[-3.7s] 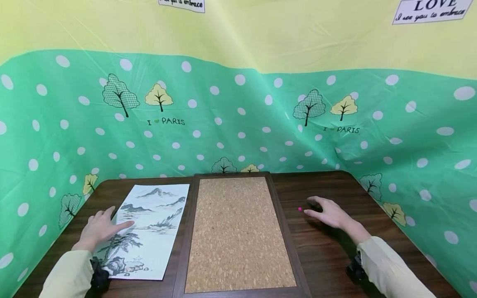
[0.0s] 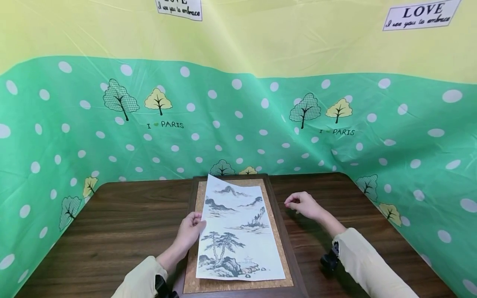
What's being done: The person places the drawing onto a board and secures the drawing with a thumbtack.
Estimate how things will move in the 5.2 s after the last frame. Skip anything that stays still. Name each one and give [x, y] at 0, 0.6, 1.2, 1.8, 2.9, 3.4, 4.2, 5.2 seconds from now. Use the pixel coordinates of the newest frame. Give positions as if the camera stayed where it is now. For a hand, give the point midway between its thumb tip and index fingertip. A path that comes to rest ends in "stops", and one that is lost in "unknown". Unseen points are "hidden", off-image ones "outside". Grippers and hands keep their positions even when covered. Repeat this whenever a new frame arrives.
pink thumbtack: [286, 206] [285, 207] [284, 207] [273, 201] [245, 196] [235, 192] [230, 190] [230, 190]
left hand: [212, 221] [211, 227] [209, 227] [200, 213] [197, 218] stops
right hand: [295, 206] [293, 207] [293, 207] [281, 202] [250, 197] [241, 193] [237, 191] [237, 190]

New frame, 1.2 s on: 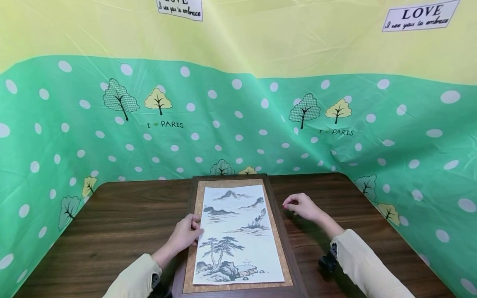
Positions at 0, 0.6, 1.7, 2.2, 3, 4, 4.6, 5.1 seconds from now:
pink thumbtack: [284, 207] [273, 201] [244, 195] [234, 192] [229, 190] stops
left hand: [209, 226] [199, 213] [197, 218] stops
right hand: [292, 207] [280, 202] [250, 196] [240, 193] [237, 191] [237, 190] [250, 189] [276, 191]

